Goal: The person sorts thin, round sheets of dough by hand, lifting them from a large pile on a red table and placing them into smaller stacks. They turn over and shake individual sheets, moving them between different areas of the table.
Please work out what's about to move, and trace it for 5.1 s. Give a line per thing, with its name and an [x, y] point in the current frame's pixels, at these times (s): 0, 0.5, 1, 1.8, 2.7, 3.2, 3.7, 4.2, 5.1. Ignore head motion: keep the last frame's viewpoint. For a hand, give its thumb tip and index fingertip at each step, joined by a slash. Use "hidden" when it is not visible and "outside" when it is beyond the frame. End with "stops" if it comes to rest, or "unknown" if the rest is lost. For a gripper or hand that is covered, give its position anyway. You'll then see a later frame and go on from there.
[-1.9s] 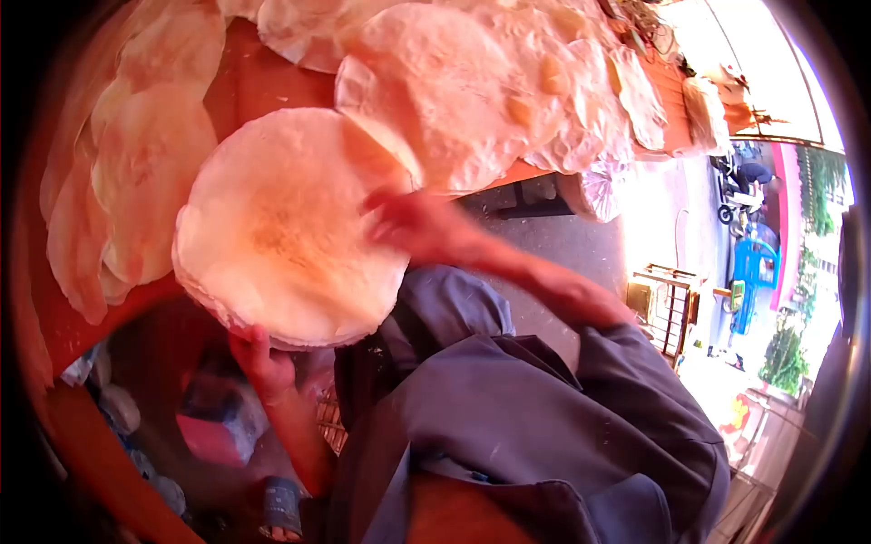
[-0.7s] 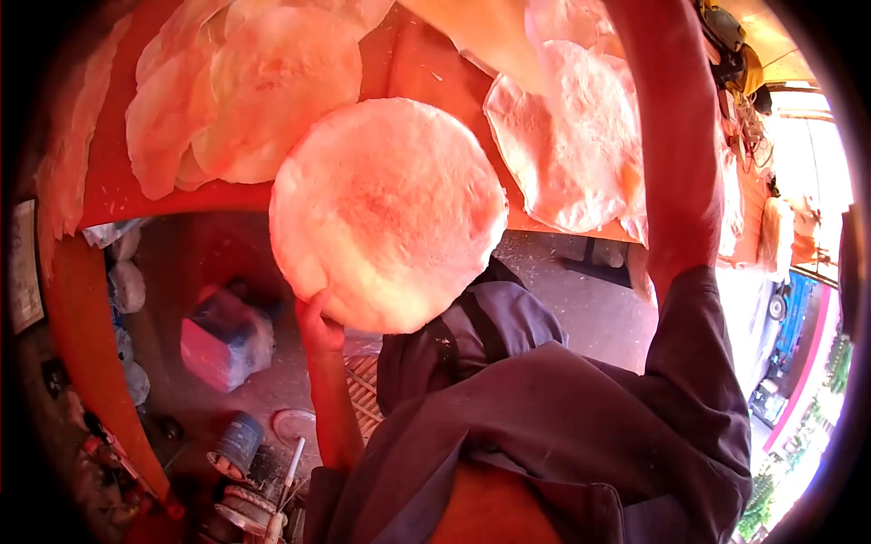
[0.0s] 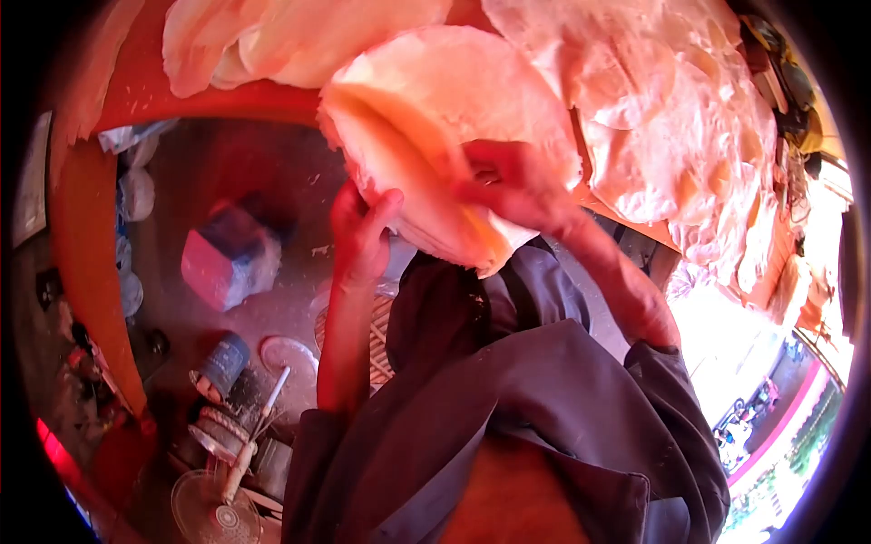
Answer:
stack of round dough sheets: [449, 143] [441, 142] [448, 141] [261, 234] [400, 48] [364, 62] [346, 101] [346, 95] [316, 77]
thin round dough sheet: hidden hidden [416, 179] outside hidden hidden hidden hidden hidden
thin round dough sheet: hidden hidden hidden hidden hidden hidden [394, 22] [576, 80] [576, 80]
left hand: [394, 193]/[388, 164] [405, 182]/[389, 155] [377, 209]/[372, 178] [227, 318]/[206, 268] [337, 104]/[320, 83] [331, 102]/[326, 84] [271, 141]/[278, 117] [248, 152]/[255, 130] [273, 117]/[276, 101]
right hand: [456, 192]/[453, 171] [423, 204]/[424, 199] [462, 154]/[439, 169] unknown

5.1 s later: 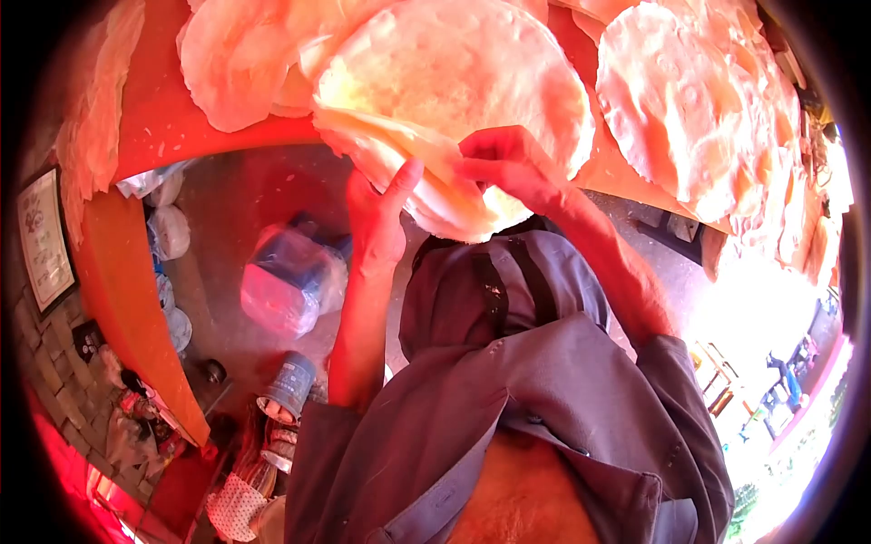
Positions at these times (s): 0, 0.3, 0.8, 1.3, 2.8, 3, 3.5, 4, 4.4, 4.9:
stack of round dough sheets: [453, 112] [462, 105] [407, 143] [425, 104] [391, 127] [397, 121] [378, 166] [254, 168] [125, 191] [325, 48]
thin round dough sheet: hidden hidden [603, 59] [603, 79] [603, 79] [603, 79] [603, 79] [603, 79] hidden hidden
thin round dough sheet: hidden hidden hidden hidden hidden hidden [562, 93] [541, 67] [528, 54] [528, 54]
left hand: [414, 160]/[403, 138] [400, 177]/[388, 155] [310, 219]/[302, 186] [348, 194]/[341, 157] [361, 190]/[356, 165] [360, 189]/[354, 173] [300, 239]/[300, 205] unknown
right hand: [459, 170]/[455, 170] [455, 158]/[457, 157] [698, 64]/[688, 68] [399, 223]/[391, 169] [387, 194]/[392, 194] [375, 185]/[394, 192] outside unknown

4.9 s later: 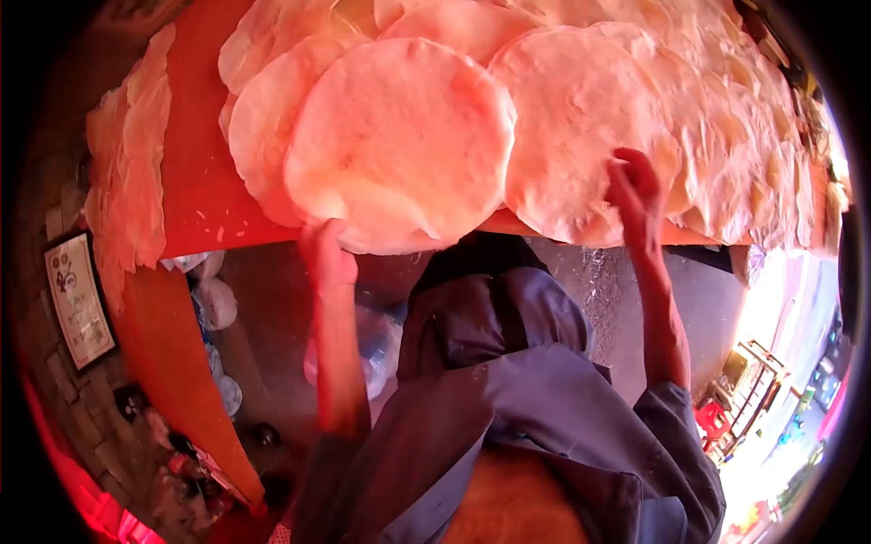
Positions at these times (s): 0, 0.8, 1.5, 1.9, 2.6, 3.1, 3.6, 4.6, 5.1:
stack of round dough sheets: [399, 144] [365, 169] [175, 276] [162, 240] [269, 179] [260, 172] [261, 178] [286, 167] [311, 173]
thin round dough sheet: hidden [358, 113] [447, 38] [404, 97] stops
left hand: [334, 221]/[324, 201] [331, 222]/[322, 201] [116, 316]/[117, 285] [91, 247]/[89, 212] [229, 228]/[239, 208] [228, 217]/[242, 204] [236, 214]/[246, 202] [270, 233]/[271, 225] [273, 263]/[275, 251]
right hand: [607, 168]/[608, 158] [383, 137]/[391, 139] outside [550, 171]/[560, 167] [276, 237]/[268, 209] [266, 237]/[256, 206] [260, 221]/[264, 204] [279, 197]/[281, 190] outside

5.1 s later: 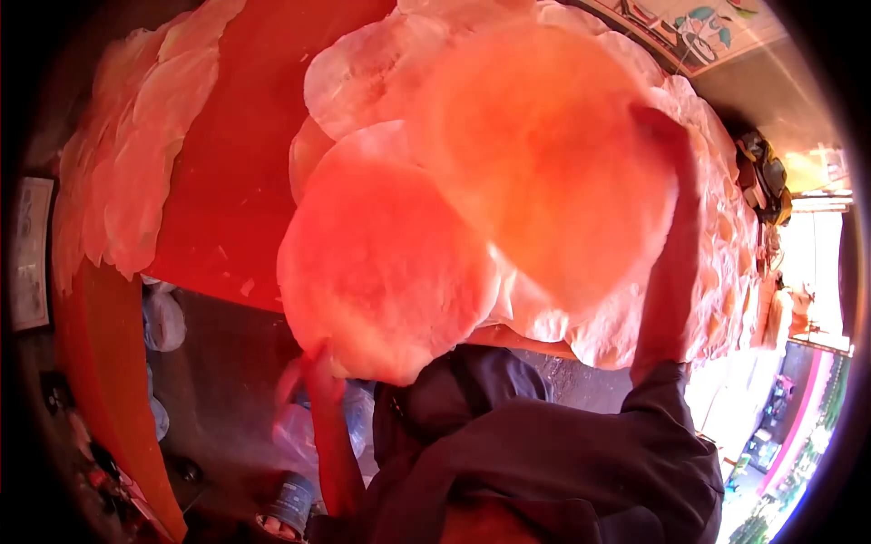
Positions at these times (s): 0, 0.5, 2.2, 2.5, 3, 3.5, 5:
stack of round dough sheets: [384, 258] hidden [346, 294] [341, 292] [336, 268] [263, 344] [408, 234]
thin round dough sheet: hidden hidden [339, 53] [342, 93] [342, 93] hidden hidden
thin round dough sheet: hidden hidden hidden hidden hidden [296, 190] [391, 212]

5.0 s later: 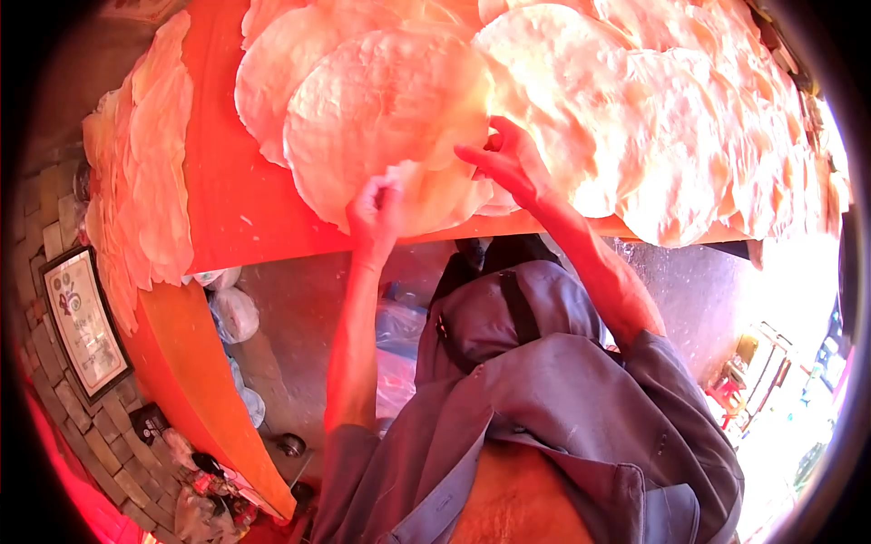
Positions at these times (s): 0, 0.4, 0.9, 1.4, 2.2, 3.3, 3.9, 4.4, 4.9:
stack of round dough sheets: [422, 143] [414, 152] [194, 114] [285, 84] [368, 133] stops
left hand: [394, 186]/[396, 188] [344, 165]/[342, 157] [75, 175]/[78, 167] [379, 189]/[374, 189] [668, 268]/[670, 245] [487, 316]/[481, 298] [556, 307]/[551, 289] [571, 303]/[564, 286] [537, 316]/[529, 301]
right hand: [459, 150]/[469, 131] [464, 175]/[479, 126] [459, 200]/[461, 153] [511, 139]/[473, 162] [760, 235]/[771, 235] [693, 206]/[713, 191] [761, 213]/[762, 215] [754, 200]/[767, 190] [724, 185]/[730, 173]

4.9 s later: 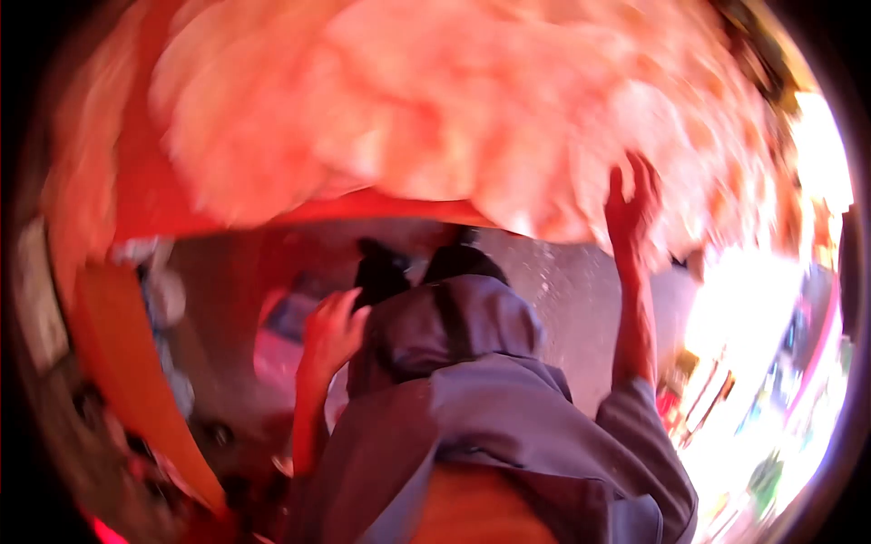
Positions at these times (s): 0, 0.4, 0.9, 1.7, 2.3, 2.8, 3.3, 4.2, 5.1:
thin round dough sheet: hidden hidden [94, 188] [94, 188] [94, 188] [68, 200] [89, 190] [105, 107] [83, 153]
thin round dough sheet: hidden hidden hidden hidden [74, 226] [74, 226] [74, 226] [69, 218] [43, 222]
left hand: [364, 309]/[357, 291] [295, 335]/[285, 321] [251, 343]/[246, 339] [176, 316]/[174, 311] [99, 228]/[89, 217] [68, 221]/[65, 218] [88, 241]/[84, 231] [70, 249]/[67, 240] unknown
right hand: [617, 166]/[627, 151] [305, 281]/[286, 255] [263, 239]/[230, 208] [162, 229]/[147, 206] [134, 219]/[126, 191] [123, 205]/[125, 184] [79, 181]/[82, 173] [96, 99]/[99, 98] [84, 179]/[97, 175]

